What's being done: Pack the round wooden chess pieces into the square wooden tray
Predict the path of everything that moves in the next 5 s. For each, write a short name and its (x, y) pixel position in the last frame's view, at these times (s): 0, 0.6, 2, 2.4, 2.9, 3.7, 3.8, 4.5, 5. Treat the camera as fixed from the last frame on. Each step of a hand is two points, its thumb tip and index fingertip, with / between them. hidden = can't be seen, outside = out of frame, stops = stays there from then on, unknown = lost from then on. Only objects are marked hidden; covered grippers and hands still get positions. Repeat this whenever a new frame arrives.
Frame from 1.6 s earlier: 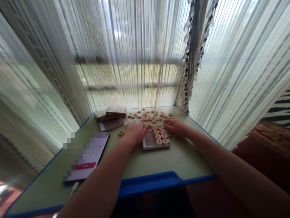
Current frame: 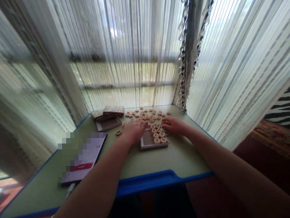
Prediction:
left hand: (148, 123)/(145, 124) (144, 124)/(143, 120) (147, 125)/(143, 129) (147, 125)/(143, 129) (142, 121)/(138, 124) (136, 120)/(134, 122) stops
right hand: (163, 125)/(162, 122) (163, 125)/(162, 123) (163, 126)/(162, 123) (162, 126)/(161, 123) (162, 121)/(158, 119) (137, 111)/(134, 111) (137, 114)/(134, 114) (139, 117)/(136, 115) (136, 113)/(134, 114)

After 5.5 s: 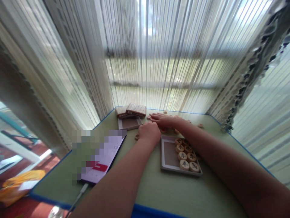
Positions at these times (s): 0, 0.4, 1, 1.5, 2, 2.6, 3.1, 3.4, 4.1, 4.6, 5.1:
left hand: (157, 125)/(154, 127) (157, 126)/(154, 127) (159, 126)/(156, 126) (157, 126)/(154, 126) (157, 126)/(155, 125) (156, 126)/(154, 126) (152, 125)/(155, 124) (150, 125)/(153, 123) (148, 125)/(150, 120) (151, 126)/(152, 120) (156, 126)/(154, 127)
right hand: (153, 122)/(149, 119) (154, 123)/(149, 120) (155, 120)/(153, 119) (161, 121)/(155, 118) (163, 124)/(158, 122) (168, 128)/(163, 126) unknown

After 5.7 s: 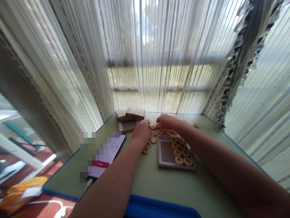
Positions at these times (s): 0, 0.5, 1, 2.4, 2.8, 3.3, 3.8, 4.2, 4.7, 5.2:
round wooden chess piece with red character: hidden hidden hidden hidden hidden hidden hidden hidden (182, 133) (167, 143)
round wooden chess piece with red character: hidden (150, 125) (153, 124) (155, 126) (156, 127) (157, 128) (157, 128) (158, 128) (158, 129) (153, 125)
left hand: (148, 126)/(150, 125) (148, 125)/(149, 121) (155, 126)/(154, 125) (158, 128)/(154, 128) (158, 130)/(154, 129) (160, 130)/(156, 130) (160, 130)/(157, 130) (161, 130)/(157, 130) (161, 131)/(158, 131) (157, 126)/(152, 127)
right hand: (160, 124)/(156, 123) (155, 124)/(153, 125) (154, 124)/(156, 125) (179, 128)/(174, 126) (176, 132)/(173, 130) (182, 130)/(182, 133) (186, 130)/(180, 128) (182, 134)/(181, 133) (181, 133)/(181, 132) (167, 145)/(167, 142)

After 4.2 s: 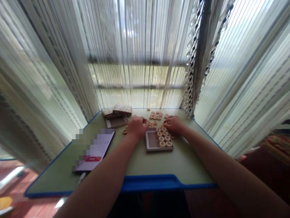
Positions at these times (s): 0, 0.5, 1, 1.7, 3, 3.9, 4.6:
round wooden chess piece with red character: hidden (164, 123) (152, 132) (149, 134) stops
round wooden chess piece with red character: (145, 121) (145, 121) (141, 119) (142, 120) (147, 123) (152, 122) (153, 121)
left hand: (147, 122)/(144, 123) (148, 123)/(144, 123) (143, 119)/(139, 121) (146, 120)/(141, 122) (150, 124)/(148, 123) (154, 125)/(155, 121) (155, 124)/(155, 121)
right hand: (164, 124)/(164, 124) (163, 124)/(164, 123) (153, 133)/(153, 131) (149, 136)/(151, 136) (154, 126)/(153, 126) (156, 121)/(156, 123) (156, 124)/(154, 119)

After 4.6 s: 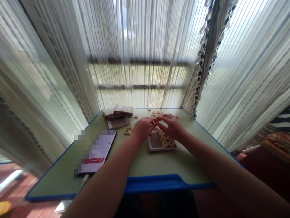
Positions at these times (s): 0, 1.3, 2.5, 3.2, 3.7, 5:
round wooden chess piece with red character: (155, 121) (157, 130) hidden (157, 123) (156, 120) (156, 120)
left hand: (157, 124)/(157, 121) (155, 132)/(159, 131) (156, 132)/(161, 132) (157, 125)/(161, 127) (159, 121)/(157, 121) (160, 122)/(159, 118)
right hand: (159, 124)/(156, 119) (163, 131)/(165, 130) (161, 124)/(162, 123) (160, 126)/(157, 122) (160, 123)/(156, 118) (159, 125)/(157, 120)

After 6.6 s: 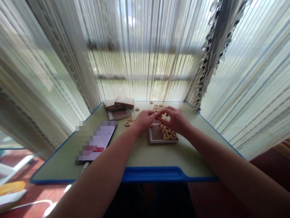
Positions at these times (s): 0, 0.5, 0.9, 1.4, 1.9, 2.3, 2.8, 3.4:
round wooden chess piece with red character: (158, 116) (152, 123) stops
left hand: (158, 114)/(160, 115) (148, 112)/(151, 112) (150, 112)/(153, 112) (143, 111)/(146, 112) (138, 116)/(143, 110) (139, 116)/(143, 112) (141, 116)/(145, 114) (140, 117)/(142, 114)
right hand: (160, 118)/(160, 115) (154, 124)/(155, 122) (152, 125)/(153, 123) (151, 124)/(153, 121) (161, 114)/(160, 115) (167, 109)/(166, 110) (165, 114)/(164, 116) (167, 116)/(169, 116)

